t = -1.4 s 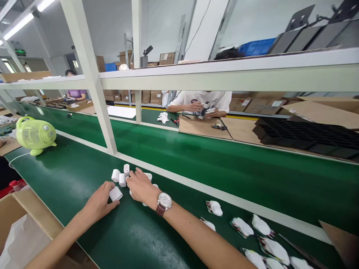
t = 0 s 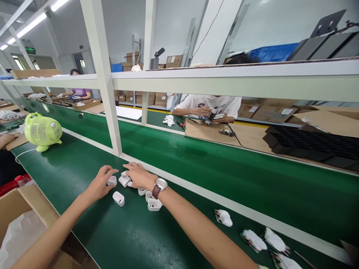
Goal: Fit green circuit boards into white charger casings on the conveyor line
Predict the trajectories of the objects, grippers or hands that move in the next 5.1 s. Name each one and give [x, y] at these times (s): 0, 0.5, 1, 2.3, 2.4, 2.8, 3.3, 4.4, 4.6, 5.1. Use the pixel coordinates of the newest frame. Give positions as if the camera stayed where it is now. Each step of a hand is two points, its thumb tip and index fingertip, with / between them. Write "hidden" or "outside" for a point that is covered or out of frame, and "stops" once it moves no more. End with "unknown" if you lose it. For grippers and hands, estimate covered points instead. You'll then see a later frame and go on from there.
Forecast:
white charger casing: hidden hidden [155, 205] [194, 228] [193, 227] [197, 234] [197, 235] [198, 236] [198, 236] [205, 242]
white charger casing: [112, 181] [118, 183] [129, 184] stops
circuit board with white padding: hidden hidden hidden [210, 242] [213, 241] [217, 240] [218, 252] [223, 260] [228, 266] [224, 253]
left hand: [113, 183]/[119, 174] [117, 210]/[125, 173] [135, 184]/[137, 168] [199, 235]/[199, 230] [201, 239]/[199, 227] [199, 246]/[204, 224] [197, 245]/[205, 228] [200, 247]/[205, 227] [198, 248]/[205, 227] [197, 245]/[211, 224]
right hand: [134, 181]/[126, 179] [137, 171]/[132, 170] [163, 199]/[162, 177] [219, 260]/[210, 240] [225, 263]/[213, 237] [237, 258]/[224, 232] [234, 268]/[217, 252] outside/[224, 250] outside/[224, 254] outside/[232, 248]

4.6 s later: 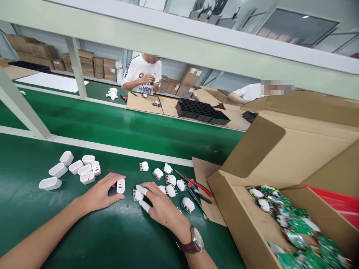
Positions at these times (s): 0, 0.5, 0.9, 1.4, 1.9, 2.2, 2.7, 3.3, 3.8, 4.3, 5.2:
white charger casing: [121, 186] [124, 187] [122, 187] [124, 190] [123, 192] [123, 191] [118, 193] [120, 192] [130, 148] [139, 139] [139, 139]
white charger casing: [96, 167] [96, 167] [96, 167] [96, 167] [96, 167] [96, 167] [96, 167] [96, 167] [96, 167] [96, 167] [126, 185]
circuit board with white padding: [138, 195] [131, 189] [128, 189] [126, 190] [124, 192] [125, 191] [119, 193] [121, 192] [130, 147] [139, 137] [139, 137]
circuit board with white padding: [144, 166] [144, 166] [144, 166] [144, 166] [144, 166] [144, 166] [144, 166] [143, 166] [133, 181] [135, 181] [136, 185]
left hand: [121, 194]/[126, 177] [121, 192]/[128, 174] [121, 193]/[128, 175] [123, 197]/[129, 177] [122, 197]/[127, 194] [123, 196]/[125, 197] [123, 196]/[122, 186] [121, 196]/[126, 198] [121, 153]/[120, 155] [109, 158]/[100, 156] [125, 190]/[130, 175]
right hand: [143, 198]/[137, 189] [138, 199]/[134, 184] [140, 198]/[132, 184] [129, 203]/[126, 188] [134, 193]/[131, 182] [136, 192]/[126, 187] [130, 189]/[125, 191] [145, 171]/[145, 166] [139, 188]/[134, 183] [142, 189]/[132, 180] [143, 192]/[136, 182]

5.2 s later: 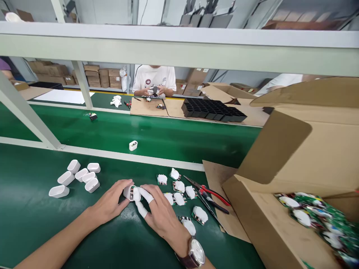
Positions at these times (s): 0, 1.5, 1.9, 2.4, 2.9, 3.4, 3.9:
white charger casing: [128, 193] [127, 195] [126, 196] [124, 153] [122, 149] stops
white charger casing: [92, 185] [92, 185] [92, 185] [92, 185] [92, 185] [123, 181] [128, 190]
circuit board with white padding: [135, 194] [127, 193] [126, 195] [125, 152] [123, 148] stops
circuit board with white padding: [162, 179] [162, 179] [162, 179] [138, 192] [140, 197] [137, 199] [139, 194]
left hand: [128, 198]/[133, 182] [129, 205]/[132, 185] [127, 200]/[132, 198] [120, 157]/[120, 160] [96, 160]/[96, 158] [122, 180]/[123, 179] [129, 200]/[133, 183]
right hand: [146, 201]/[137, 190] [136, 207]/[130, 196] [141, 201]/[132, 192] [145, 197]/[141, 193] [146, 204]/[141, 202] [143, 203]/[138, 198] [148, 200]/[141, 192]

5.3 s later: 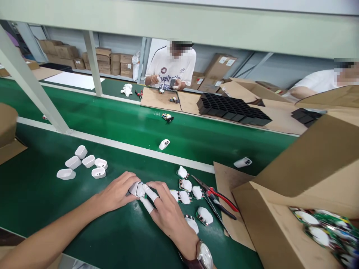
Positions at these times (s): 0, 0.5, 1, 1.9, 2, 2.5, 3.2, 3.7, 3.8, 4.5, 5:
white charger casing: [136, 189] [136, 189] [138, 191] [142, 137] [130, 134] [253, 159] stops
white charger casing: [99, 173] [99, 173] [99, 173] [99, 173] [99, 173] [101, 174] [136, 184] [137, 184] [138, 185] [136, 186] [140, 189]
circuit board with white padding: [140, 190] [139, 191] [138, 191] [143, 137] [131, 133] [255, 158] stops
circuit board with white padding: [174, 195] hidden hidden [157, 199] [159, 201] [153, 191] [154, 186] [145, 187] [144, 187] [140, 187] [140, 189]
left hand: [138, 194]/[141, 184] [141, 197]/[142, 182] [137, 199]/[139, 184] [137, 140]/[138, 140] [134, 133]/[131, 132] [100, 176]/[97, 175] [133, 188]/[142, 177] [134, 191]/[141, 170] [134, 192]/[141, 170] [135, 193]/[142, 172] [134, 197]/[143, 180]

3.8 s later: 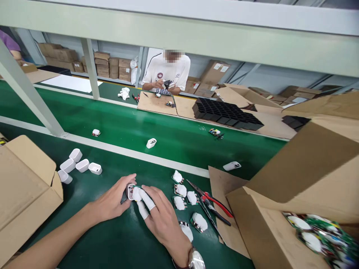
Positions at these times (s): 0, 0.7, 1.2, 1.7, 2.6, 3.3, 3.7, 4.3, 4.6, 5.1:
white charger casing: [131, 191] [128, 192] [132, 196] [145, 199] [162, 144] stops
white charger casing: [95, 168] [95, 168] [95, 168] [95, 168] [95, 168] [115, 176] [124, 184] [128, 190] [128, 191] [128, 194]
circuit board with white padding: [136, 194] [132, 193] [131, 197] [149, 203] [163, 143] stops
circuit board with white padding: [96, 132] [96, 132] [96, 132] [96, 132] [146, 183] [143, 205] [149, 197] [141, 195] [136, 194] [131, 194]
left hand: [128, 198]/[135, 175] [129, 199]/[136, 177] [128, 203]/[137, 185] [135, 189]/[135, 193] [140, 174]/[143, 171] [118, 179]/[119, 177] [127, 195]/[129, 171] [127, 195]/[135, 182] [123, 195]/[134, 181] [125, 196]/[138, 183]
right hand: [149, 206]/[140, 192] [147, 205]/[136, 195] [141, 203]/[132, 191] [159, 205]/[145, 186] [155, 192]/[151, 180] [143, 195]/[139, 188] [147, 197]/[143, 185] [144, 200]/[141, 187] [143, 202]/[137, 189] [141, 202]/[133, 192]

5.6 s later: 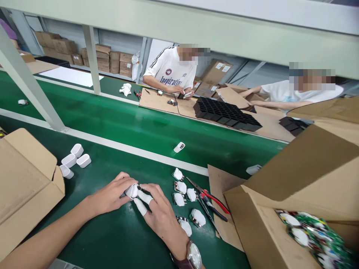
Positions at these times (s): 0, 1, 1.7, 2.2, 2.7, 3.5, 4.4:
white charger casing: [131, 191] [135, 193] [144, 199] [157, 142] [195, 160] stops
white charger casing: [84, 161] [84, 161] [84, 161] hidden hidden [134, 170] [141, 185]
white charger casing: [69, 160] [69, 160] [69, 160] [69, 160] hidden hidden [107, 167]
white charger casing: [66, 172] [66, 172] [66, 172] hidden hidden hidden [93, 189]
circuit board with white padding: [135, 191] [136, 193] [147, 201] [160, 142] [196, 157] stops
circuit board with white padding: [178, 173] [178, 173] [178, 173] [178, 173] [177, 170] [147, 187] [151, 185]
left hand: [130, 195]/[140, 184] [128, 199]/[137, 177] [134, 195]/[135, 198] [129, 134]/[128, 131] unknown
right hand: [142, 199]/[135, 191] [137, 200]/[129, 189] [149, 193]/[142, 179] [153, 196]/[144, 187] [175, 178]/[172, 172] [153, 196]/[149, 193] [154, 194]/[151, 187]

